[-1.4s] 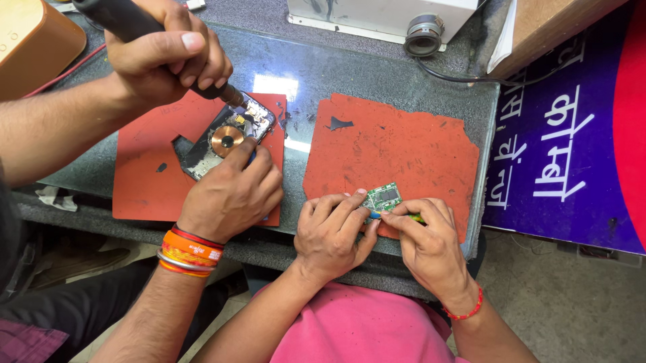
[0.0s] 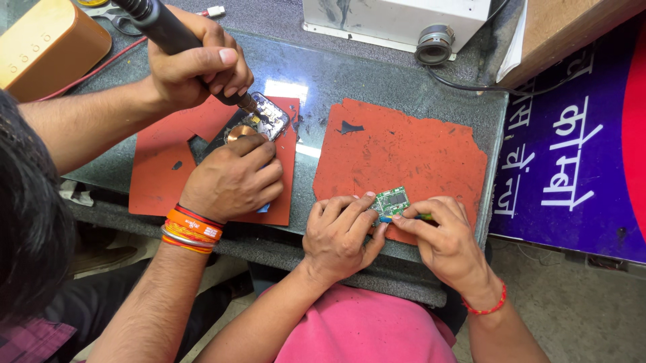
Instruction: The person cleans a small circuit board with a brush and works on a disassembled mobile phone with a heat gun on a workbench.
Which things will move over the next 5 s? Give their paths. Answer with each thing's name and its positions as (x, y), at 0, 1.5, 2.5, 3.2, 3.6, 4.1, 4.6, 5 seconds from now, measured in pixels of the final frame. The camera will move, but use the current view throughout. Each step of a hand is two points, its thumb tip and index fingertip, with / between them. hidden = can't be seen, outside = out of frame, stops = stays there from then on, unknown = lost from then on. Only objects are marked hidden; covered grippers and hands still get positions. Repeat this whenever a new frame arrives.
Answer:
left hand: (382, 223)/(374, 211) (381, 224)/(374, 212) (379, 233)/(379, 220) stops
right hand: (412, 226)/(397, 220) (404, 227)/(392, 218) (405, 220)/(391, 210) (407, 219)/(394, 212) (409, 223)/(393, 214) (408, 212)/(394, 206) (406, 226)/(390, 217) (408, 225)/(390, 217)

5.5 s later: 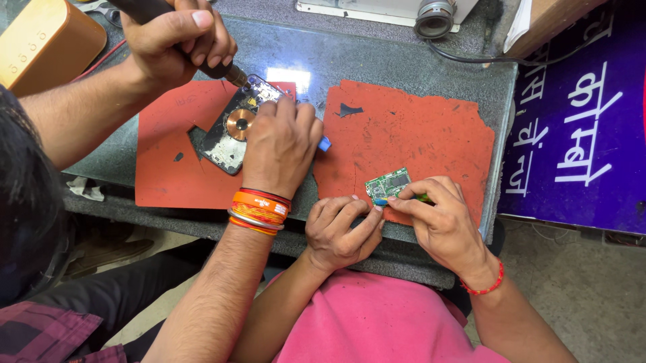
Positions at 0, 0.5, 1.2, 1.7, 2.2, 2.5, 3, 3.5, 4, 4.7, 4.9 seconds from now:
green-handled brush with blue head: (408, 200) (410, 197) (408, 203) (404, 199) (400, 188) (427, 174) (425, 177) (413, 195) (401, 196) (419, 188) (411, 199)
right hand: (404, 209)/(390, 202) (409, 206)/(393, 199) (414, 208)/(398, 201) (414, 200)/(398, 192) (402, 196)/(385, 189) (414, 190)/(401, 186) (430, 193)/(414, 195) (419, 197)/(408, 196) (407, 199)/(396, 194) (412, 198)/(400, 192) (411, 204)/(398, 198)

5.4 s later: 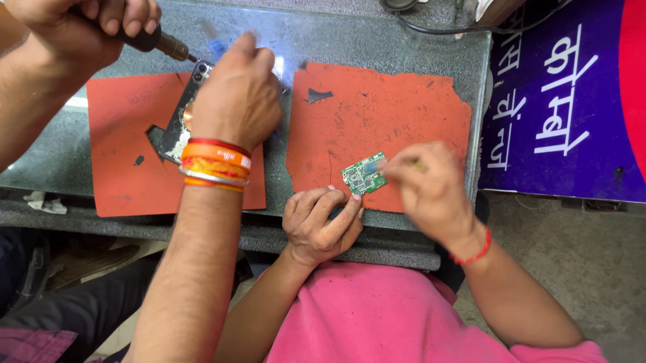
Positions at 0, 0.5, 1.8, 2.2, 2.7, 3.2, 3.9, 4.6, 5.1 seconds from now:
green-handled brush with blue head: (396, 164) (407, 155) (409, 157) (386, 169) (385, 164) (410, 149) (381, 166) (399, 175) (414, 161)
left hand: (358, 204)/(359, 194) (358, 201)/(359, 192) (365, 191)/(353, 170) (366, 195)/(364, 185) (364, 196)/(363, 188) stops
right hand: (394, 177)/(377, 173) (403, 170)/(385, 169) (397, 173)/(385, 170) (393, 173)/(376, 167) (388, 174)/(367, 171) (401, 167)/(385, 163) (381, 176)/(365, 174) (407, 175)/(389, 176) (415, 173)/(396, 173)

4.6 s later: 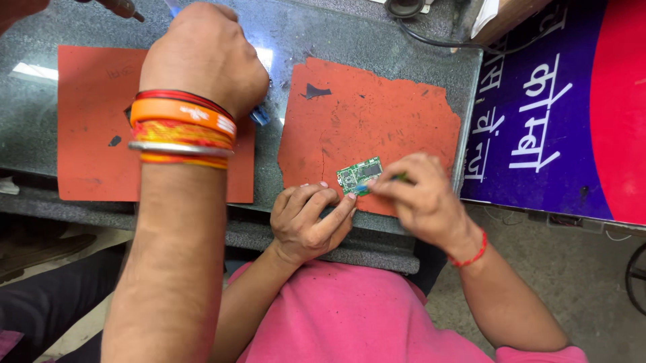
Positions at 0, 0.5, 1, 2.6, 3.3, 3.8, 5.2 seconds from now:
green-handled brush with blue head: (388, 183) (403, 171) (383, 181) (387, 183) (391, 185) (386, 188) (380, 190)
left hand: (350, 204)/(354, 195) (350, 203)/(354, 194) (357, 201)/(347, 174) unknown

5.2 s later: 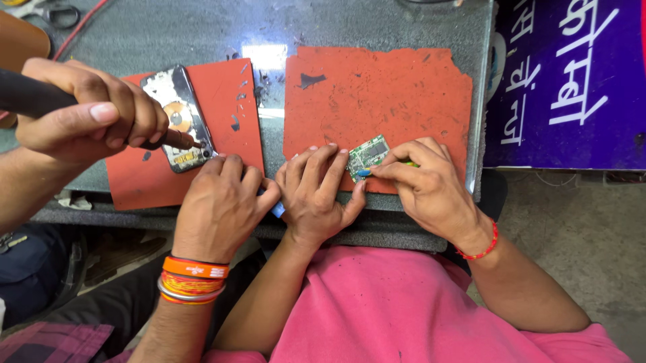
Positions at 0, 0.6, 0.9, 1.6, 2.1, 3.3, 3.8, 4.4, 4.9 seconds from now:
green-handled brush with blue head: (392, 168) (406, 140) (378, 156) (392, 153) (395, 156) (392, 169) (381, 160) (377, 166) (374, 165)
left hand: (362, 180)/(344, 150) (364, 197)/(363, 179) stops
right hand: (397, 169)/(380, 164) (395, 159)/(380, 150) (383, 164)/(364, 159) (392, 161)/(379, 156) (395, 161)/(382, 156) (397, 171)/(378, 166) (390, 166)/(367, 162) (386, 167)/(368, 165) (379, 168)/(365, 164)

